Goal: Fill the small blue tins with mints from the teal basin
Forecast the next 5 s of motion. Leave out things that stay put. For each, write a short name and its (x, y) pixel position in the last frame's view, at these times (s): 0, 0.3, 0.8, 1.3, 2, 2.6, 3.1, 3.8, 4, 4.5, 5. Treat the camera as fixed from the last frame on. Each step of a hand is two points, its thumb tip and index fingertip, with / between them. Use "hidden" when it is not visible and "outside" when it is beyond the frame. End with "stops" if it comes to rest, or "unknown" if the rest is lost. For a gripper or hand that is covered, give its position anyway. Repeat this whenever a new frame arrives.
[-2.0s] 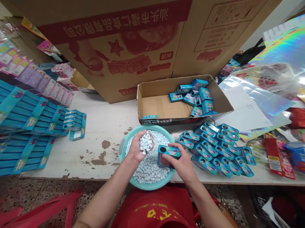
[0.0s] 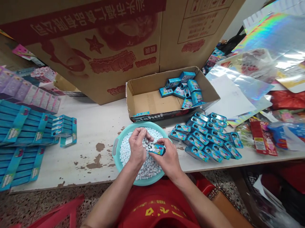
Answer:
small blue mint tin: (156, 149) (157, 147) (154, 148) (165, 148) (151, 150) (151, 149) (152, 148) (155, 147) (158, 148) (171, 147) (164, 147)
left hand: (146, 129)/(146, 134) (148, 130)/(149, 134) (148, 130)/(148, 133) (155, 136)/(154, 135) (137, 130)/(138, 135) (139, 127)/(141, 134) (141, 126)/(142, 134) (145, 128)/(145, 131) (143, 126)/(144, 129) (150, 141)/(149, 141) (141, 129)/(141, 136)
right hand: (151, 151)/(157, 143) (151, 149)/(157, 142) (151, 149)/(156, 143) (162, 151)/(168, 145) (148, 151)/(151, 144) (148, 149)/(152, 143) (148, 148)/(152, 143) (150, 148)/(155, 143) (155, 150)/(162, 143) (169, 149)/(176, 143) (160, 151)/(167, 145)

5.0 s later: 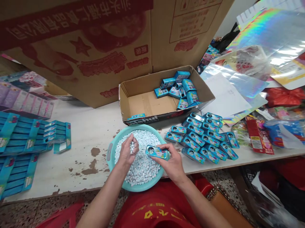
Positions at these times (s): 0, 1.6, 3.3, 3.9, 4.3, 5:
small blue mint tin: (157, 153) (174, 144) (176, 147) stops
small blue mint tin: (183, 104) (182, 100) (157, 155) (145, 158) (147, 156) (148, 154)
left hand: (134, 134)/(134, 141) (185, 103)/(181, 100) (140, 138)/(139, 141) (129, 137)/(131, 141) (132, 135)/(133, 140) (136, 134)/(136, 140)
right hand: (154, 156)/(160, 149) (175, 146)/(179, 141) (152, 158)/(158, 151) (139, 161)/(144, 154) (140, 159)/(144, 151) (143, 157)/(147, 149)

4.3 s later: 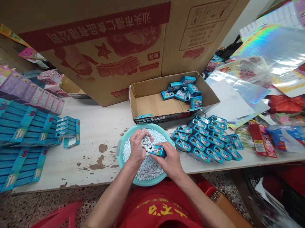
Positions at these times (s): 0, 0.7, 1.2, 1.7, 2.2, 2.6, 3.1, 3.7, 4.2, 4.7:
small blue mint tin: (157, 151) (158, 149) (158, 150) (160, 151) (167, 150) (164, 150) (155, 150) stops
left hand: (146, 129)/(146, 135) (149, 129)/(149, 135) (150, 129)/(151, 135) (143, 127)/(147, 135) (158, 139)/(156, 140) (147, 134)/(146, 138) (143, 131)/(143, 137) (148, 129)/(148, 136) (149, 129)/(148, 135) (151, 129)/(149, 135)
right hand: (151, 153)/(155, 146) (153, 152)/(157, 144) (153, 153)/(157, 145) (157, 155)/(161, 146) (164, 153)/(168, 146) (161, 153)/(164, 146) (150, 154)/(154, 147) (153, 153)/(157, 146) stops

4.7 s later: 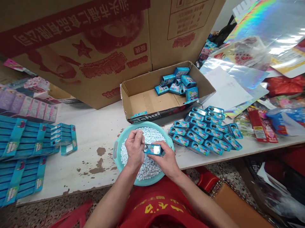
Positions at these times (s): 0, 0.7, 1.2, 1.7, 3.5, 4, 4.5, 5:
small blue mint tin: (152, 149) (157, 148) (186, 156) (183, 154) hidden (186, 150) stops
small blue mint tin: (162, 89) (162, 89) (162, 89) hidden (162, 149) (151, 149) stops
left hand: (143, 129)/(142, 135) (141, 131)/(140, 134) (160, 92)/(159, 93) unknown
right hand: (149, 153)/(152, 145) (155, 154)/(159, 144) (189, 159)/(193, 153) (186, 154)/(187, 149) (152, 155)/(157, 146) (145, 152)/(147, 144) stops

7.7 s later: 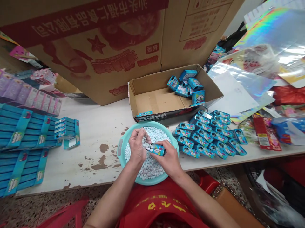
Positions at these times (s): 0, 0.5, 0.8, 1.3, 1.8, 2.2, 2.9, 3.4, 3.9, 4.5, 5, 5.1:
small blue mint tin: (157, 149) (159, 151) (157, 149) (158, 149) (211, 172) (203, 159) stops
small blue mint tin: (198, 97) (198, 97) (198, 97) (198, 97) (198, 97) (200, 95) (189, 108) (180, 166) (176, 157) (156, 150) stops
left hand: (144, 128)/(144, 134) (146, 128)/(147, 136) (146, 127)/(147, 135) (152, 129)/(150, 137) (149, 122)/(148, 121) (192, 95)/(192, 92) (182, 103)/(183, 103) (161, 135)/(161, 133) (155, 138)/(152, 141) (145, 133)/(144, 135) (147, 129)/(143, 127) (147, 129)/(144, 127)
right hand: (151, 152)/(154, 145) (153, 153)/(156, 145) (153, 151)/(155, 144) (151, 153)/(155, 144) (208, 175)/(211, 168) (202, 160)/(205, 157) (211, 159)/(232, 154) (174, 173)/(179, 161) (170, 158)/(176, 151) (149, 153)/(154, 146) stops

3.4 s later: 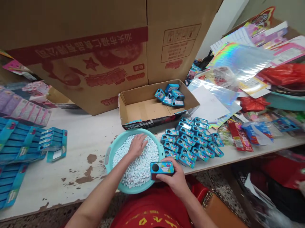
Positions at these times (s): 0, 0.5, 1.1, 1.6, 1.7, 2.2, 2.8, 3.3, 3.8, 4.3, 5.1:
small blue mint tin: (162, 169) (159, 161) (142, 156) (142, 154) (143, 155) (144, 152) (143, 156) (152, 155) (147, 154) (141, 154) (144, 154)
left hand: (148, 142)/(149, 140) (143, 145)/(140, 149) (130, 138)/(130, 141) (131, 135)/(130, 133) (132, 135)/(130, 133) (134, 135)/(133, 139) (135, 135)/(136, 139) (146, 147)/(143, 147) (133, 139)/(133, 143) (128, 135)/(128, 140) (133, 136)/(133, 139)
right hand: (155, 175)/(161, 164) (153, 162)/(160, 155) (135, 158)/(140, 152) (135, 157)/(140, 151) (136, 157)/(141, 151) (137, 157)/(142, 150) (137, 157)/(142, 152) (146, 158)/(151, 151) (142, 157)/(147, 151) (135, 157)/(139, 150) (137, 158)/(142, 151)

